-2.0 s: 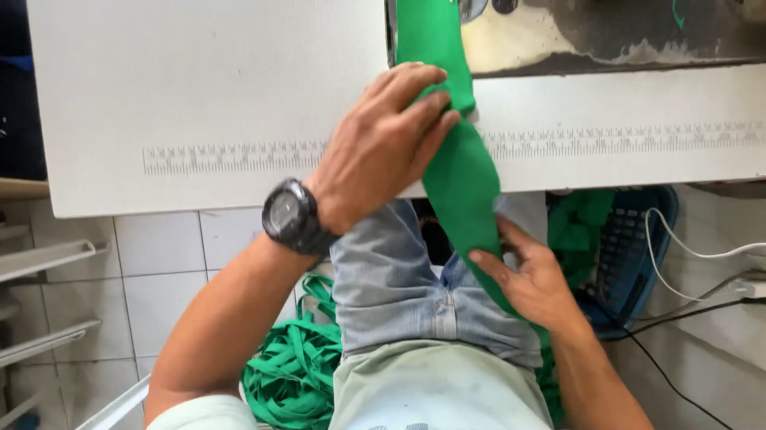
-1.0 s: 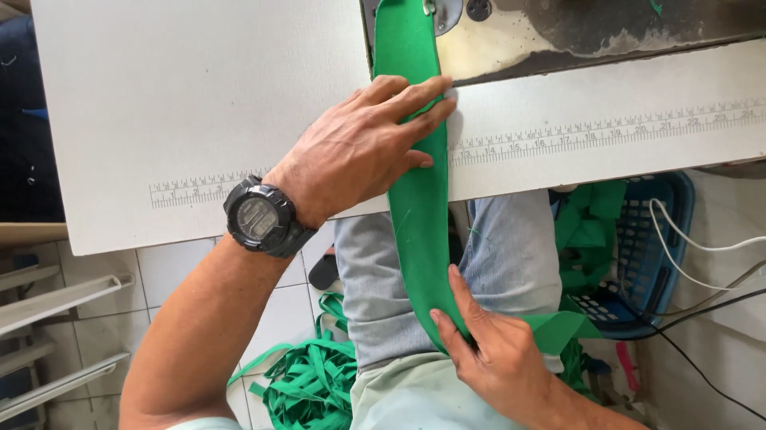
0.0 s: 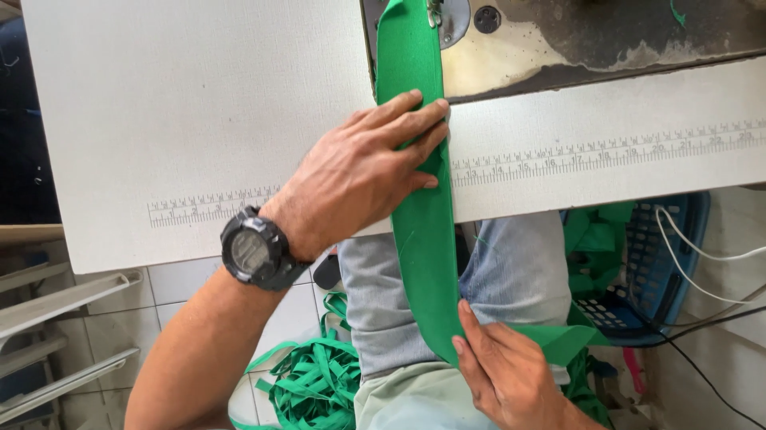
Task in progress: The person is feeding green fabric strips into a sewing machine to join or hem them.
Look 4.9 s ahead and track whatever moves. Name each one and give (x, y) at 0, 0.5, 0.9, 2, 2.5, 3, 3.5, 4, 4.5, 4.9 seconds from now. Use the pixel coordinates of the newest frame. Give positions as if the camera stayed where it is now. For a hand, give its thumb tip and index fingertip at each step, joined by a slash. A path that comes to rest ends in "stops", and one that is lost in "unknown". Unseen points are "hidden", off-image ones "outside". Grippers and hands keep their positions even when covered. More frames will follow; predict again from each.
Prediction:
wide green fabric strip: (425, 209) (426, 176) (433, 203) (428, 218) (429, 220) (430, 197) (430, 186) (430, 223) (430, 226) (430, 217)
left hand: (433, 184)/(448, 127) (434, 134)/(449, 69) (411, 165)/(467, 126) (422, 166)/(447, 148) (442, 184)/(442, 146) (441, 164)/(440, 121) (424, 115)/(439, 81) (426, 169)/(442, 139) (426, 170)/(453, 135) (427, 169)/(452, 135)
right hand: (458, 345)/(467, 305) (462, 293)/(466, 252) (468, 355)/(467, 332) (466, 370)/(477, 325) (472, 361)/(466, 334) (473, 351)/(467, 312) (448, 340)/(443, 301) (473, 381)/(472, 349) (472, 366)/(475, 330) (467, 372)/(473, 327)

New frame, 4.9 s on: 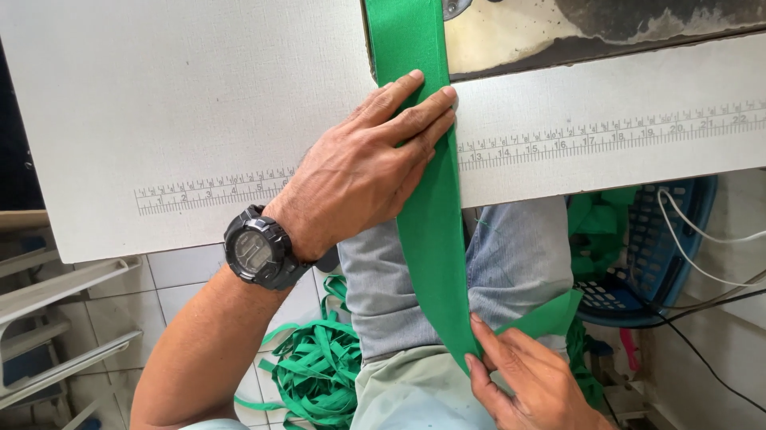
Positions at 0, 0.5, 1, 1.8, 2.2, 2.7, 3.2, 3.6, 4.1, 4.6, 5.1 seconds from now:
wide green fabric strip: (432, 203) (436, 180) (433, 174) (433, 215) (437, 201) (422, 175) (435, 225) (432, 220) (435, 217) (437, 217) (441, 204)
left hand: (430, 152)/(457, 115) (431, 130)/(456, 82) (413, 104)/(450, 60) (425, 153)/(456, 115) (420, 157)/(455, 113) (414, 73)/(450, 32) (414, 167)/(453, 130) (416, 166)/(446, 132) (425, 163)/(445, 140) (434, 163)/(453, 132) (434, 152)/(457, 120)
right hand: (469, 359)/(476, 315) (469, 336)/(468, 290) (449, 315)/(476, 323) (464, 378)/(467, 350) (473, 379)/(472, 330) (455, 316)/(464, 261) (457, 399)/(467, 389) (455, 388)/(469, 377) (463, 389)/(478, 389) (467, 394)/(472, 380) (474, 379)/(471, 340)

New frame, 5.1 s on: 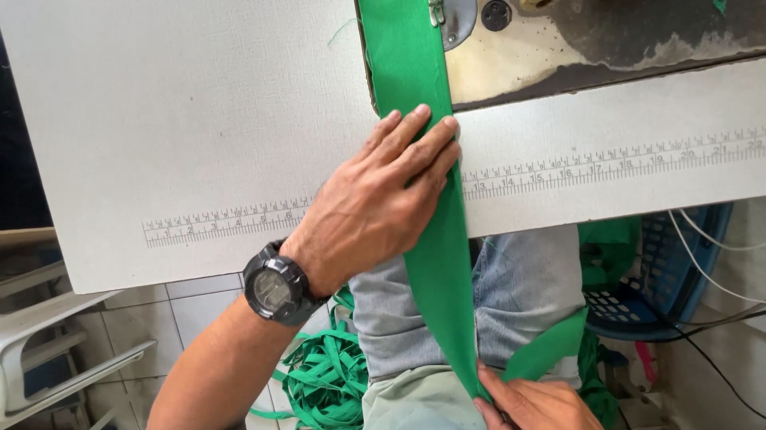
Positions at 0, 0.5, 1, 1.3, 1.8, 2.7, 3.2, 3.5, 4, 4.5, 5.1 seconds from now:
wide green fabric strip: (445, 227) (427, 193) (443, 240) (438, 241) (444, 241) (436, 198) (446, 239) (439, 240) (439, 234) (447, 225) (430, 193)
left hand: (436, 181)/(459, 149) (429, 95)/(446, 55) (432, 189)/(467, 145) (434, 187)/(447, 147) (443, 194)/(451, 150) (431, 127)/(446, 71) (426, 177)/(459, 135) (426, 181)/(451, 146) (427, 186)/(453, 147) (448, 185)/(455, 134) (422, 113)/(438, 66)
right hand: (482, 401)/(478, 363) (468, 335)/(474, 289) (476, 404)/(482, 349) (477, 384)/(474, 339) (490, 387)/(484, 343) (478, 329)/(474, 283) (476, 395)/(483, 395) (468, 397)/(477, 389) (473, 378)/(480, 369) (476, 374)/(485, 319) (451, 327)/(475, 255)

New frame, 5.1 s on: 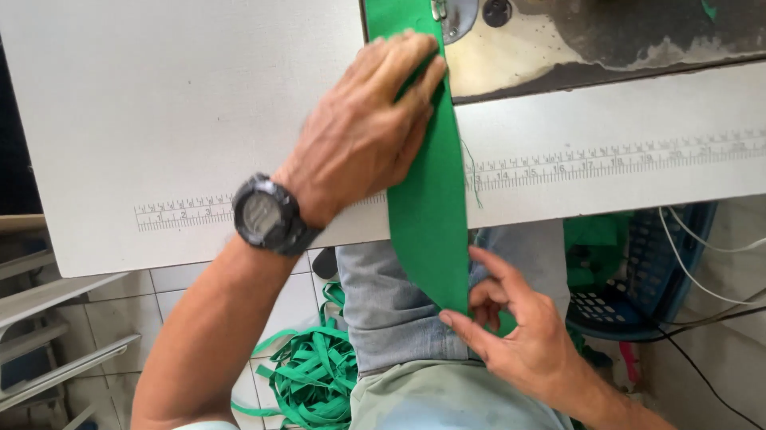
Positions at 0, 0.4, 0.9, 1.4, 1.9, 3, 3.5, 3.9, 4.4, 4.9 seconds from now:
wide green fabric strip: (431, 185) (437, 221) (441, 222) (442, 220) (443, 218) (444, 220) (449, 208) (436, 179) (439, 227) (437, 224)
left hand: (428, 105)/(445, 60) (435, 172)/(467, 139) (431, 170)/(456, 138) (434, 167)/(465, 122) (436, 163)/(451, 126) (440, 171)/(458, 129) (444, 159)/(464, 112) (434, 102)/(457, 52) (442, 178)/(476, 147) (427, 174)/(459, 148)
right hand: (446, 320)/(473, 250) (444, 365)/(455, 357) (450, 365)/(458, 357) (448, 365)/(454, 353) (451, 364)/(458, 356) (460, 378)/(464, 370) (465, 362)/(474, 360) (457, 309)/(467, 300) (463, 385)/(464, 376) (467, 380)/(468, 372)

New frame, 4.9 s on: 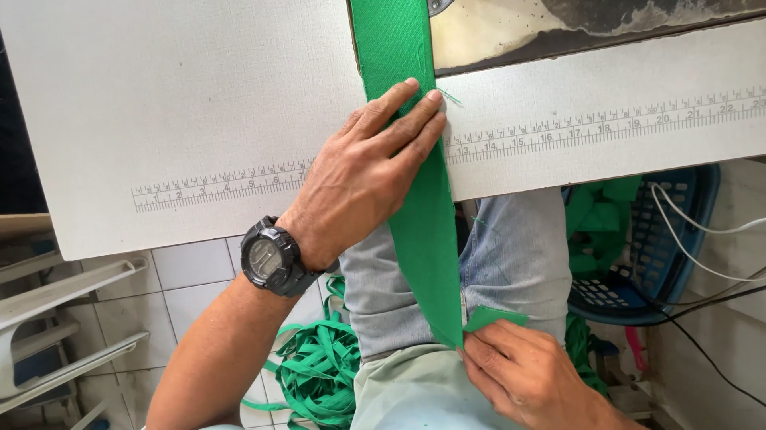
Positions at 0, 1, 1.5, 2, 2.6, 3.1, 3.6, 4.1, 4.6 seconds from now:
wide green fabric strip: (426, 197) (431, 190) (418, 150) (429, 192) (418, 164) (417, 159) (419, 157) (428, 188) (427, 190)
left hand: (413, 147)/(443, 118) (417, 148)/(447, 110) (410, 76)/(440, 38) (418, 132)/(451, 100) outside outside unknown
right hand: (462, 353)/(462, 345) (464, 346)/(463, 343) (458, 291)/(464, 285) (462, 335)/(468, 326) (462, 331)/(466, 323) (462, 331)/(466, 327) (460, 333)/(464, 327) (467, 351)/(464, 321) (465, 349)/(465, 318)

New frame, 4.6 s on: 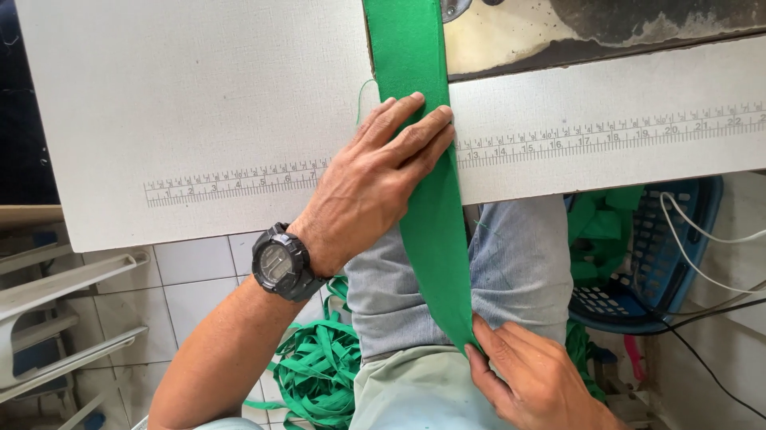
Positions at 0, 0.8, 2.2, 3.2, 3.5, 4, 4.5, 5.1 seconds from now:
wide green fabric strip: (436, 191) (432, 153) (443, 183) (442, 173) (444, 173) (442, 180) (435, 138) (439, 145)
left hand: (414, 156)/(453, 127) (419, 107)/(451, 72) (433, 150)/(459, 117) (429, 145)/(458, 117) (425, 148)/(459, 119) (433, 153)/(454, 123) (428, 102)/(451, 63) (409, 118)/(461, 77)
right hand: (468, 350)/(469, 319) (464, 305)/(460, 273) (468, 308)/(468, 295) (471, 313)/(472, 298) (472, 322)/(475, 303) (476, 334)/(475, 309) (461, 276)/(466, 250) (469, 257)/(470, 227)

